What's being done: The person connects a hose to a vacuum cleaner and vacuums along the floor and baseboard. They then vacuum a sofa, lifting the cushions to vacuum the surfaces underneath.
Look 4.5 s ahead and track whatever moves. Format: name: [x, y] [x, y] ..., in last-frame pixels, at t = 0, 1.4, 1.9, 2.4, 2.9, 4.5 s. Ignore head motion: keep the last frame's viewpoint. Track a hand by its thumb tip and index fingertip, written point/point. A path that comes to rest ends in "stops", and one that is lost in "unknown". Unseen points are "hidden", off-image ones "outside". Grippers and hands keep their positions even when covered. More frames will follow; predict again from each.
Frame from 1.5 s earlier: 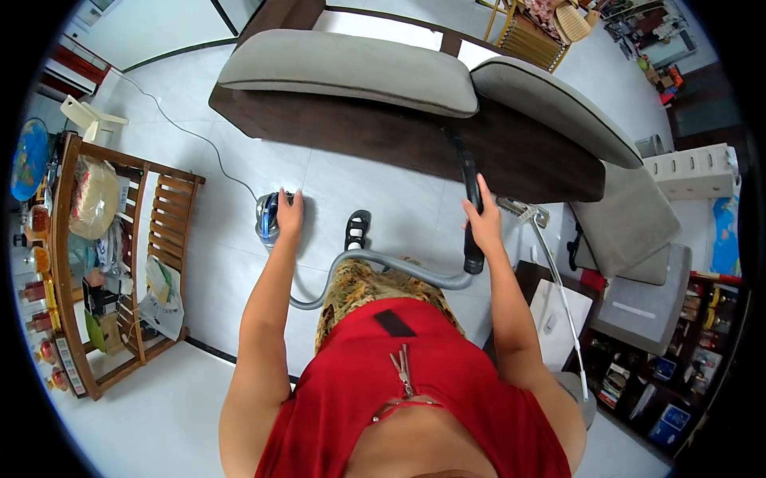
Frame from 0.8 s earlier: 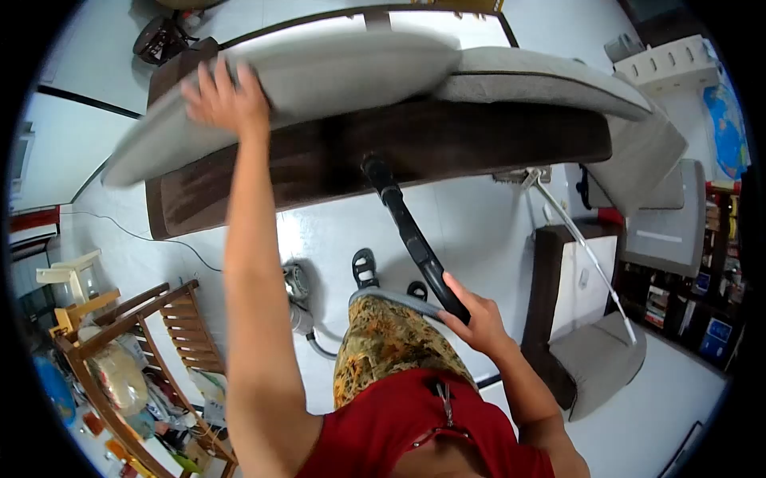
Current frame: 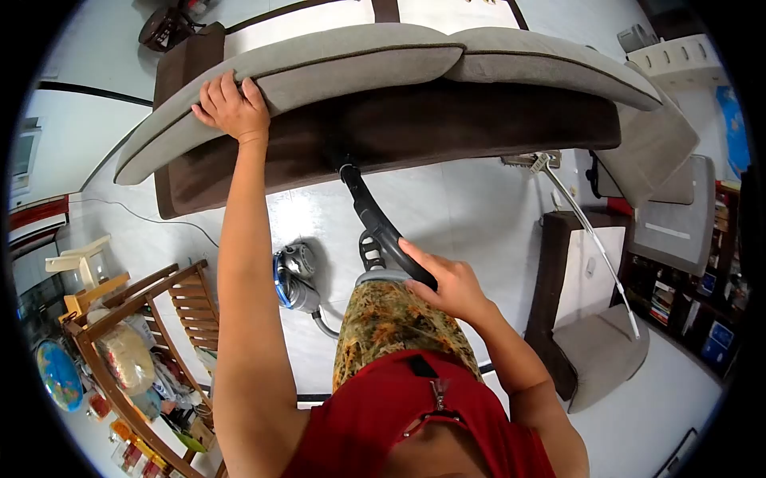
vacuum hose with black handle and nozzle: [381, 227] [346, 234] [342, 227] [292, 226] [246, 224] [238, 232]
large grey sofa cushion: [293, 78] [275, 78] [276, 76] [281, 73] [285, 71] [279, 84]
left hand: [249, 77]/[234, 72] [268, 80]/[234, 47] [263, 72]/[234, 59] unknown
right hand: [412, 285]/[405, 242] [383, 291]/[372, 249] [378, 283]/[366, 242] unknown

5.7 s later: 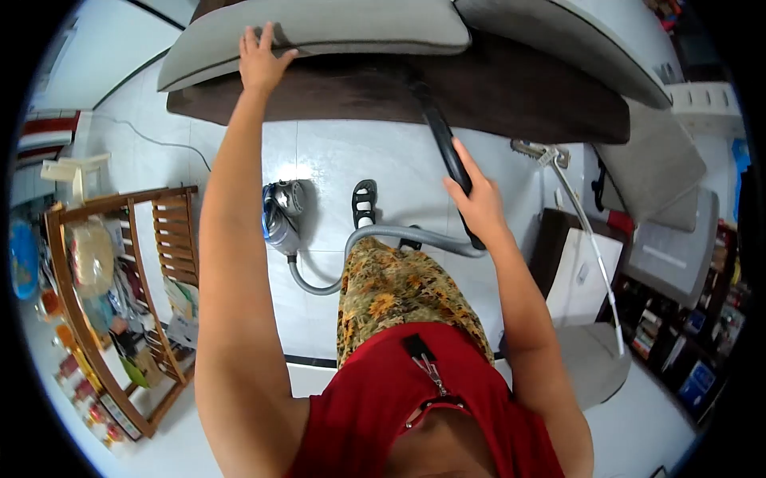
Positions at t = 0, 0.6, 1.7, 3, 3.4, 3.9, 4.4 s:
vacuum hose with black handle and nozzle: [446, 146] [238, 149] [224, 159] [193, 167] [191, 169] [213, 184] [233, 164]
left hand: [294, 50]/[269, 21] [334, 196]/[359, 185] [240, 171]/[251, 150] [190, 170]/[201, 165] [173, 164]/[183, 160] [199, 177]/[211, 175] [241, 154]/[236, 155]
right hand: [448, 180]/[457, 139] [262, 177]/[246, 141] [234, 171]/[211, 154] [211, 186]/[189, 168] [218, 187]/[218, 162] [236, 201]/[233, 177] [253, 173]/[247, 152]

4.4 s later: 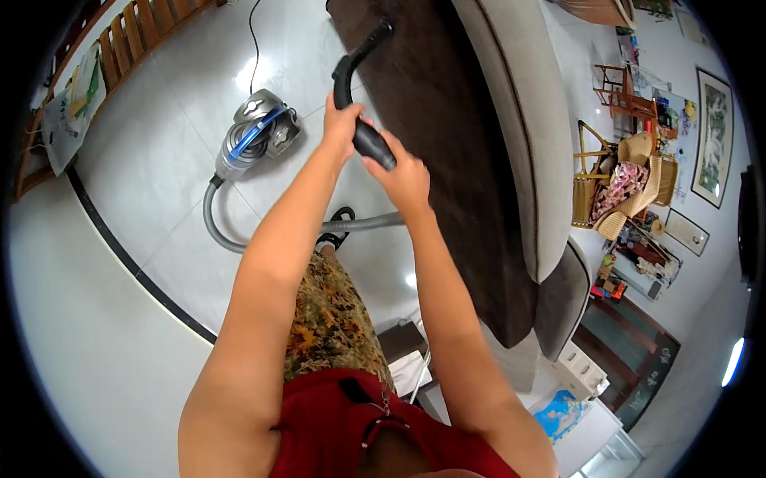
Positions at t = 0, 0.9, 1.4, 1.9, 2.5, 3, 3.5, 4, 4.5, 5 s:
vacuum hose with black handle and nozzle: [346, 105] [385, 197] [354, 133] [417, 269] [417, 252] [373, 249] [409, 256] [361, 189] [391, 241] [335, 93]
left hand: [363, 108]/[347, 91] [395, 210]/[376, 177] [370, 134]/[351, 103] [429, 282]/[411, 248] [428, 259]/[412, 231] [386, 255]/[372, 228] [417, 264]/[401, 239] [369, 183]/[357, 168] [399, 245]/[384, 223] [346, 87]/[332, 72]
right hand: [365, 163]/[384, 134] [391, 263]/[409, 238] [365, 200]/[391, 166] [418, 323]/[440, 302] [424, 300]/[444, 281] [386, 299]/[401, 276] [414, 302]/[428, 284] [376, 231]/[387, 207] [400, 286]/[410, 267] [352, 139]/[368, 113]

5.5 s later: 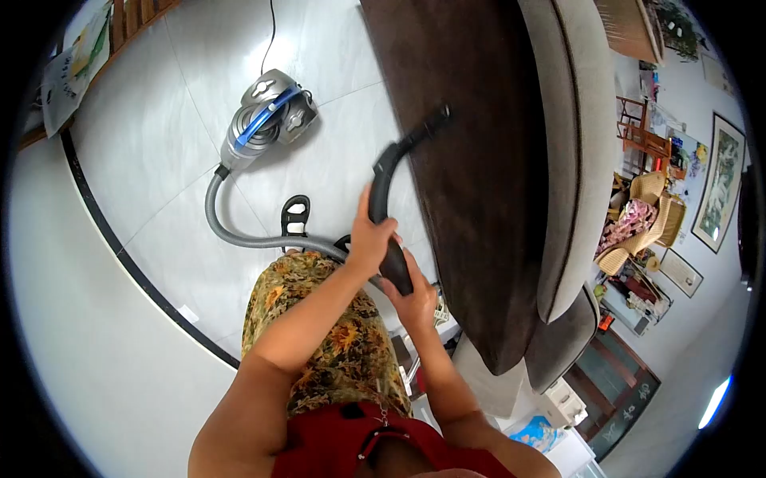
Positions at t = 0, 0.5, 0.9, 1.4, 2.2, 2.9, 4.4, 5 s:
vacuum hose with black handle and nozzle: [379, 206] [387, 122] [354, 144] [375, 98] [344, 50] [345, 127] [356, 161] [323, 82]
left hand: [393, 221]/[372, 184] [408, 134]/[378, 92] [377, 162]/[347, 123] [392, 108]/[372, 86] [340, 23]/[339, 24] [361, 136]/[344, 112] [372, 175]/[351, 159] [321, 71]/[320, 75]
right hand: [382, 279]/[406, 249] [402, 207]/[427, 170] [380, 234]/[400, 194] [399, 170]/[416, 137] [349, 74]/[366, 55] [364, 193]/[379, 161] [369, 202]/[378, 176] [321, 95]/[329, 78]

